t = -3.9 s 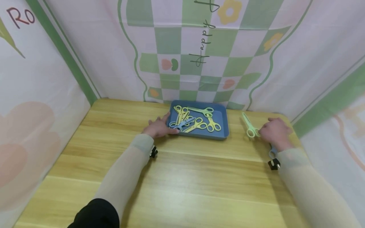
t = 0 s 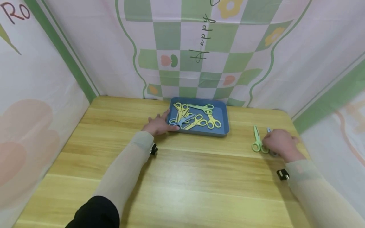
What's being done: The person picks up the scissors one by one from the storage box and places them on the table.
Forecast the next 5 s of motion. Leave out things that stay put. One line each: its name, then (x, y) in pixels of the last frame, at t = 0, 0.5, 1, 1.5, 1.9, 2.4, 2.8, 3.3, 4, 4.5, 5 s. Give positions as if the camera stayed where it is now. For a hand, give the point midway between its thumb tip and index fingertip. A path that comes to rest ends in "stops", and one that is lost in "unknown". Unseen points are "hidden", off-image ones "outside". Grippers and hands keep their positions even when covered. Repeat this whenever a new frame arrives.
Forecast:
right hand: (276, 143) (260, 124) (242, 116) (224, 109) (213, 109) (209, 109) (206, 112) (206, 116) (211, 116) (213, 113) (215, 114)

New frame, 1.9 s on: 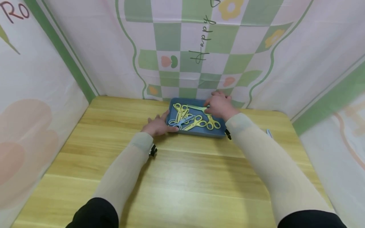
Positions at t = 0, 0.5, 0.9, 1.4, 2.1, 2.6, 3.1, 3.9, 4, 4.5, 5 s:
yellow scissors: (196, 123) (196, 123) (196, 123) (197, 124) (199, 124) (199, 124) (201, 122) (203, 121) (203, 121) (204, 118) (206, 117)
right hand: (213, 110) (209, 110) (205, 113) (205, 117) (211, 117) (212, 114) (215, 116) (218, 114) (218, 114) (219, 114) (222, 114)

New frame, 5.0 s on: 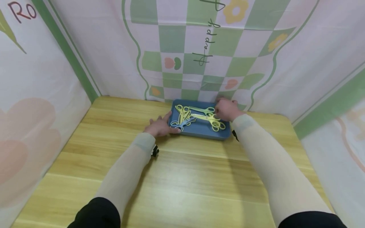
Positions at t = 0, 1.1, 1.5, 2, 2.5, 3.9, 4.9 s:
yellow scissors: (208, 118) (227, 119) (242, 127) (247, 138) (244, 143) stops
right hand: (224, 116) (245, 124) (259, 134) (264, 143) (264, 149) (265, 148) (258, 146)

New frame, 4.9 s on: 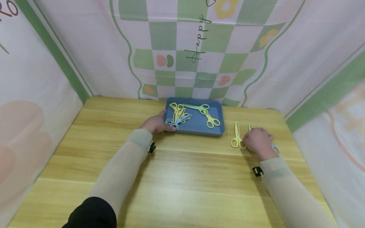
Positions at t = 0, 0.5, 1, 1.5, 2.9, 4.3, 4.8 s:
right hand: (252, 141) (253, 141) (256, 140) (253, 133) (224, 104) (217, 107) (218, 110)

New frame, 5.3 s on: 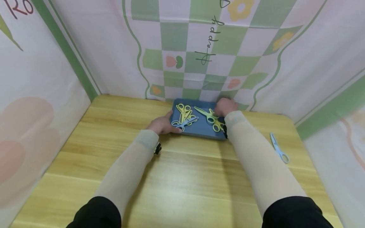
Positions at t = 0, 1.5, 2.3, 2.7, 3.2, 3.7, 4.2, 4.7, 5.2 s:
light green scissors: (207, 115) (219, 114) (231, 121) (238, 126) (244, 137) (241, 148) (237, 154) (234, 159) (234, 159)
right hand: (227, 111) (238, 117) (250, 122) (257, 130) (263, 144) (259, 154) (256, 162) (250, 165) (252, 165)

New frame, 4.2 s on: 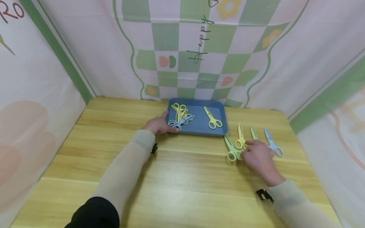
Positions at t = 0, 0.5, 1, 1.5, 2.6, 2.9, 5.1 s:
right hand: (250, 157) (246, 160) (247, 160) (249, 160) (246, 128) (240, 118) unknown

